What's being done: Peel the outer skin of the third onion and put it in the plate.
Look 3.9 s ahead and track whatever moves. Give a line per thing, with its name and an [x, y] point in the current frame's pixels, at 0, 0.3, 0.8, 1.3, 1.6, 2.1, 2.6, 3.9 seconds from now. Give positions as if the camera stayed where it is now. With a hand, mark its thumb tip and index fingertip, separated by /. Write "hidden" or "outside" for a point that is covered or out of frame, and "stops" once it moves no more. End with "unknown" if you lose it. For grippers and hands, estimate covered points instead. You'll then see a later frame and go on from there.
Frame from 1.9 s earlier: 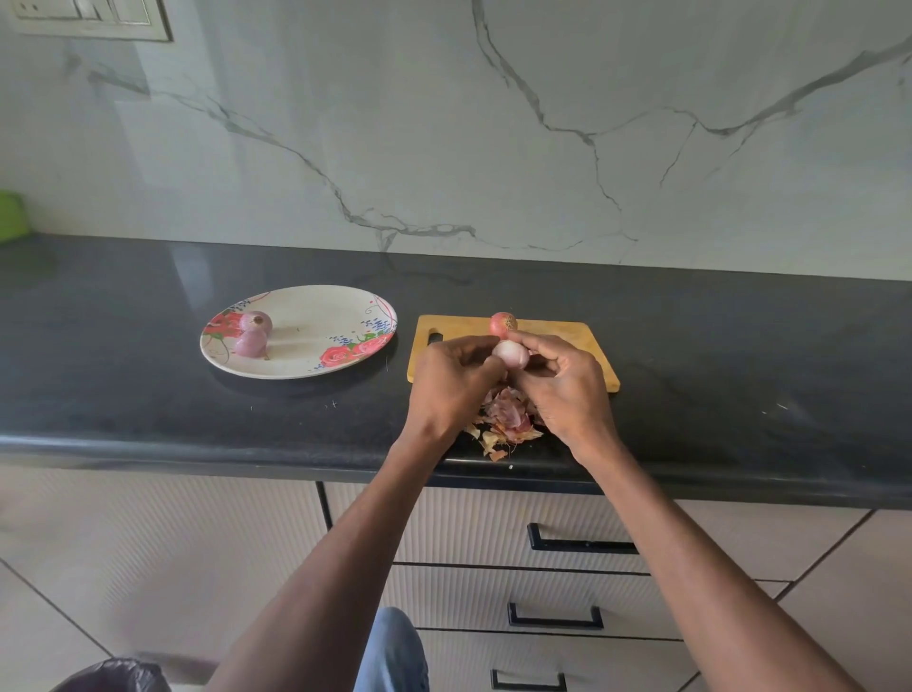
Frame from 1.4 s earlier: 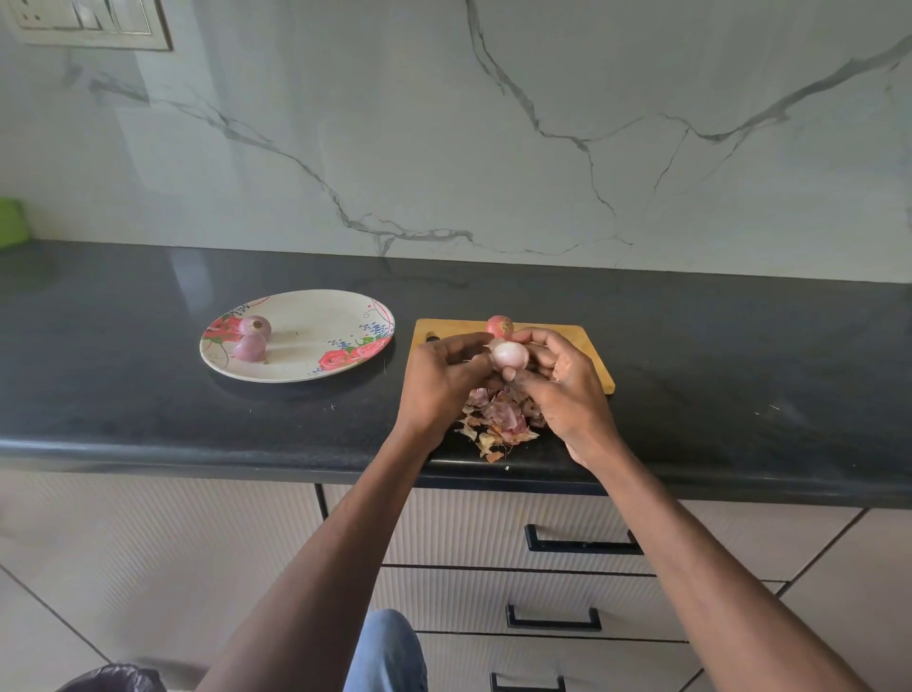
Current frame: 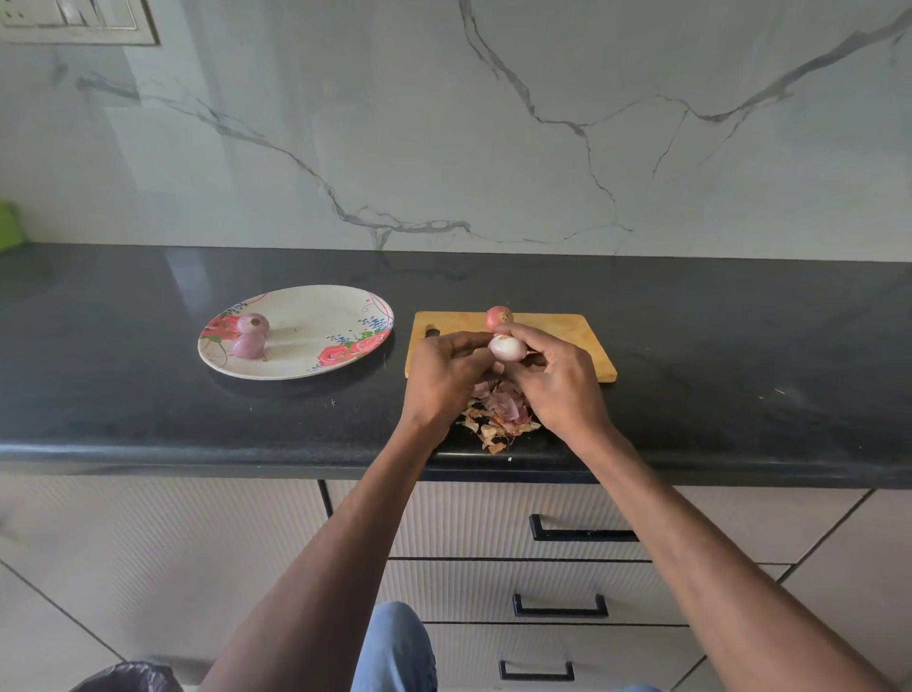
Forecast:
small pale peeled onion: [507, 348] [511, 343] [510, 339] [502, 346] [501, 352] [513, 346] [508, 347] [526, 339]
left hand: [491, 360]/[500, 341] [475, 344]/[484, 332] [505, 349]/[499, 324] [504, 346]/[499, 324] [482, 350]/[490, 337] [503, 351]/[504, 330] [506, 344]/[507, 330] [505, 338]/[502, 322]
right hand: [494, 361]/[495, 325] [507, 345]/[507, 329] [513, 343]/[513, 322] [505, 344]/[501, 324] [506, 350]/[494, 334] [501, 345]/[513, 335] [511, 342]/[497, 331] [532, 333]/[519, 330]

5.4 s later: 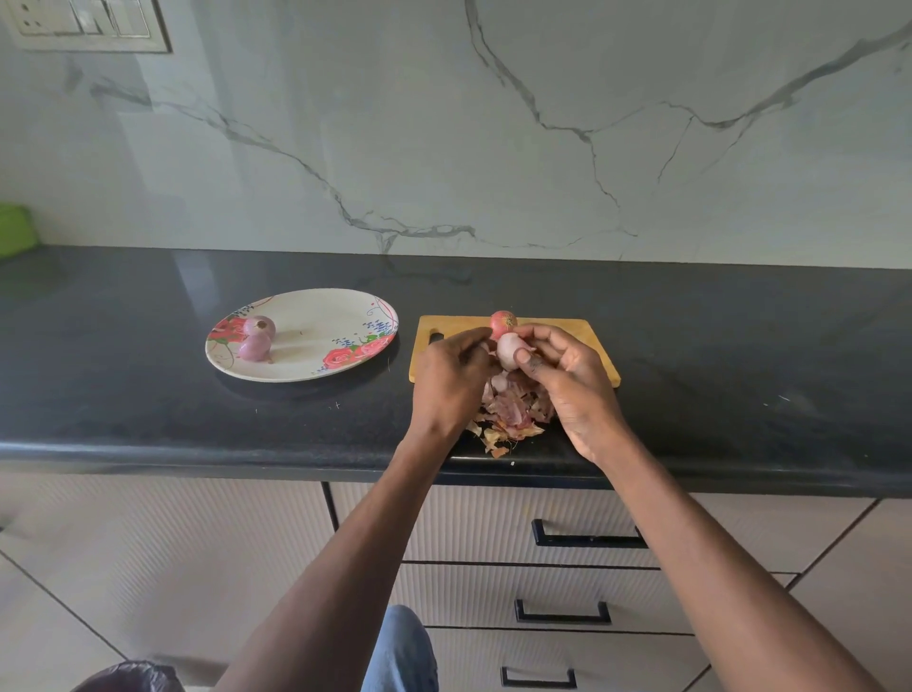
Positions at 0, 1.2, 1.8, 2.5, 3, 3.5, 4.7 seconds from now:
left hand: [479, 345]/[494, 329] [480, 356]/[492, 343] [513, 359]/[507, 325] [501, 358]/[510, 343] [504, 352]/[509, 327] [509, 359]/[514, 339] [511, 358]/[506, 330]
right hand: [515, 355]/[511, 334] [503, 363]/[513, 344] [531, 335]/[527, 337] [516, 349]/[508, 342] [540, 337]/[520, 340] [539, 331]/[515, 351] [514, 351]/[512, 342]

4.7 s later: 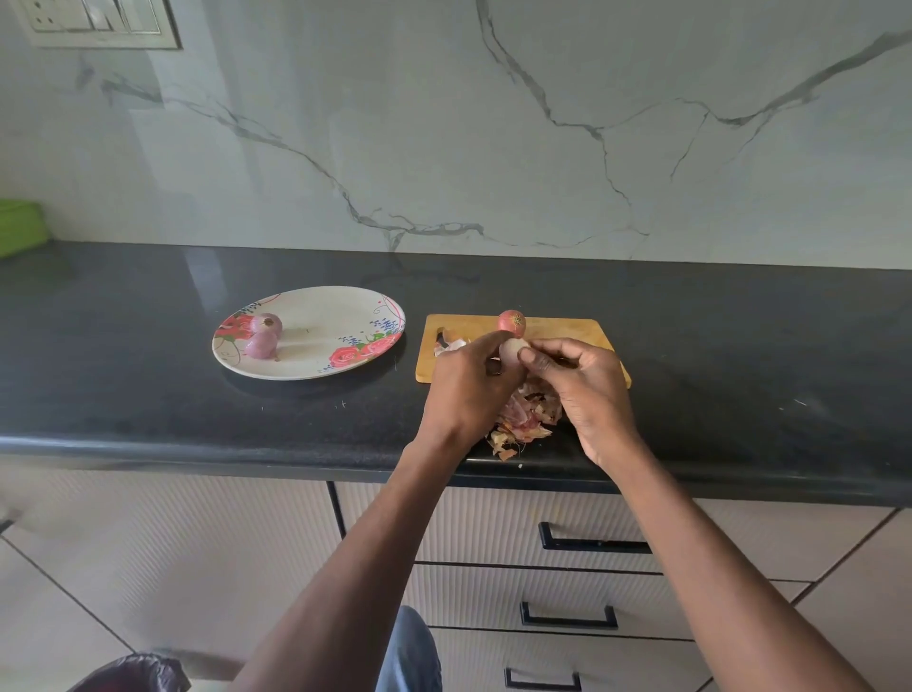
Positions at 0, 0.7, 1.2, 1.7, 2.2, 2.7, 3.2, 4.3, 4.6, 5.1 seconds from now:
small pale peeled onion: [514, 352] [516, 360] [510, 353] [499, 366] [491, 355] [503, 357] [509, 362] [507, 359] [476, 342] [313, 313]
left hand: [519, 359]/[514, 331] [526, 369]/[522, 344] [498, 341]/[520, 341] [492, 339]/[508, 367] [485, 330]/[505, 357] [501, 337]/[507, 351] [506, 345]/[517, 358] [505, 342]/[514, 345] [499, 349]/[483, 329] [330, 317]/[304, 297]
right hand: [522, 352]/[521, 343] [539, 361]/[541, 364] [519, 357]/[523, 327] [514, 368]/[514, 366] [536, 364]/[522, 357] [514, 357]/[515, 363] [537, 350]/[532, 370] [519, 355]/[528, 380] [540, 357]/[550, 368] [385, 335]/[377, 322]

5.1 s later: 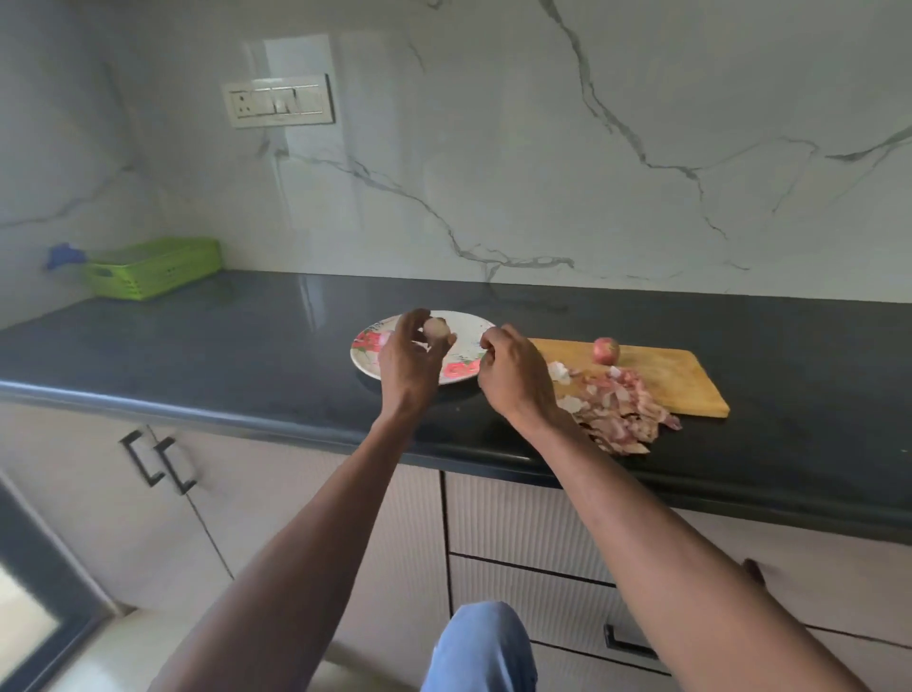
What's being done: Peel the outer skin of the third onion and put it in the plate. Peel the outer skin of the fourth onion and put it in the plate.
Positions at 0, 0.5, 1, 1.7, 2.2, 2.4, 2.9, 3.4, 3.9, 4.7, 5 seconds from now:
small pale peeled onion: [436, 331] [417, 355] stops
small red-skinned onion: [606, 351] [606, 351] [606, 351] [606, 351] [605, 345] [604, 340] [615, 328] [626, 321] [625, 319] [626, 329] [628, 321]
left hand: [451, 335]/[430, 318] [419, 360]/[415, 341] [419, 346]/[419, 341] [590, 316]/[592, 317] [605, 355]/[615, 340] [604, 360]/[606, 336] [603, 318]/[611, 329] [614, 307]/[614, 334] [592, 327]/[605, 311] [619, 324]/[629, 326] [618, 316]/[630, 318]
right hand: [493, 352]/[487, 341] [457, 365]/[457, 356] [467, 360]/[465, 344] [612, 336]/[620, 322] [611, 353]/[604, 342] [613, 350]/[608, 332] [605, 346]/[613, 315] [608, 341]/[615, 313] [620, 325]/[627, 311] [641, 321]/[639, 324] [648, 312]/[644, 319]

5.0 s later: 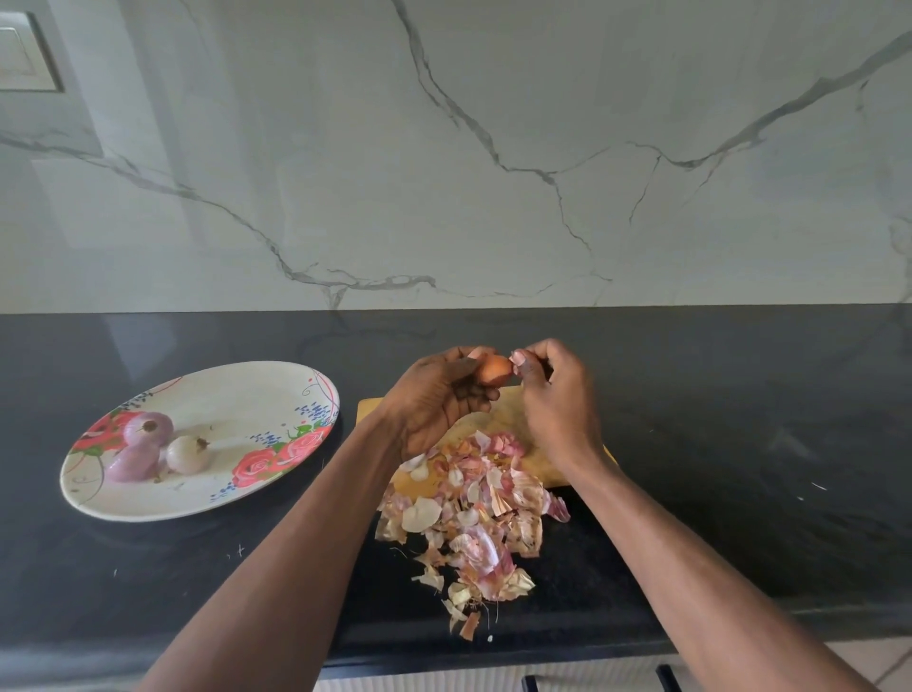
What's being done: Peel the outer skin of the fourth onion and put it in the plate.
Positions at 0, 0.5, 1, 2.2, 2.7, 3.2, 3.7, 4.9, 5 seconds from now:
small red-skinned onion: [494, 370] [483, 362] [483, 366] [485, 357] [476, 360] [488, 372] [490, 364] [485, 357] [485, 357]
left hand: [482, 361]/[498, 361] [469, 372]/[486, 351] [476, 366]/[491, 356] [477, 375]/[484, 349] [466, 365]/[478, 347] [480, 378]/[496, 362] [474, 367]/[488, 353] [472, 369]/[483, 347] [469, 369]/[480, 348]
right hand: [518, 352]/[514, 363] [512, 366]/[503, 366] [493, 367]/[494, 350] [505, 371]/[508, 357] [496, 374]/[492, 373] [506, 365]/[504, 358] [512, 363]/[513, 358] [507, 372]/[498, 376] [513, 376]/[500, 373]

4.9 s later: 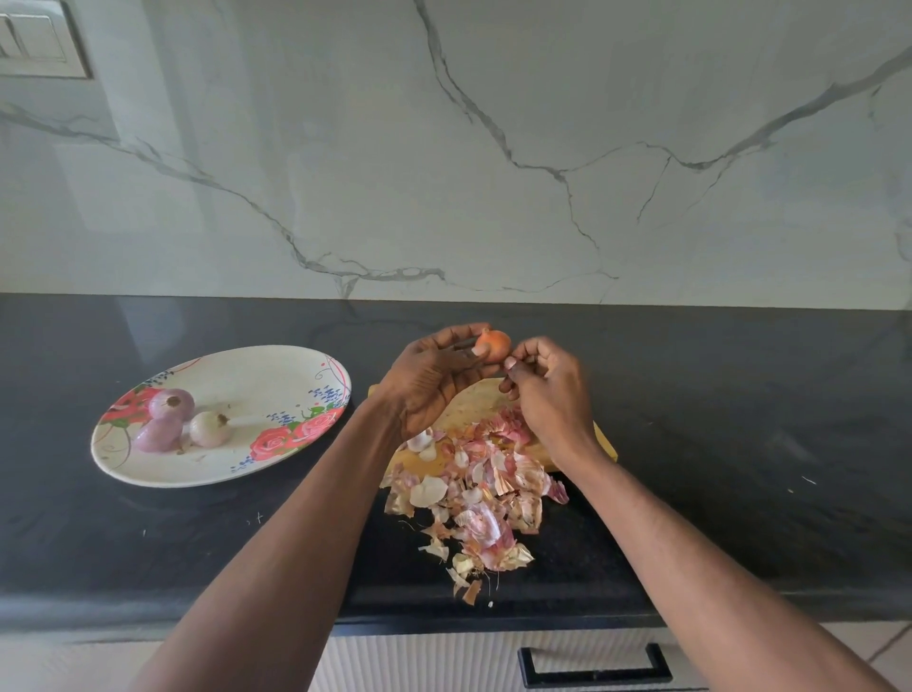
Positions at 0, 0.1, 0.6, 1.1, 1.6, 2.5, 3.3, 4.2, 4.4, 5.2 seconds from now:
small red-skinned onion: [493, 345] [492, 346] [491, 347] [481, 339] [492, 365] [479, 371] [476, 384] [481, 355] [488, 352] [502, 377]
left hand: [480, 358]/[491, 336] [477, 357]/[488, 338] [483, 357]/[492, 342] [465, 341]/[480, 335] [489, 373]/[500, 350] [473, 339]/[490, 373] [479, 330]/[478, 386] [467, 327]/[482, 352] [479, 334]/[481, 348] [481, 372]/[484, 371]
right hand: [513, 361]/[505, 365] [518, 365]/[506, 362] [500, 365]/[506, 342] [518, 369]/[510, 357] [508, 359]/[504, 352] [499, 371]/[495, 363] [486, 379]/[493, 397] [485, 351]/[499, 355] [489, 366]/[493, 332] [484, 390]/[491, 349]

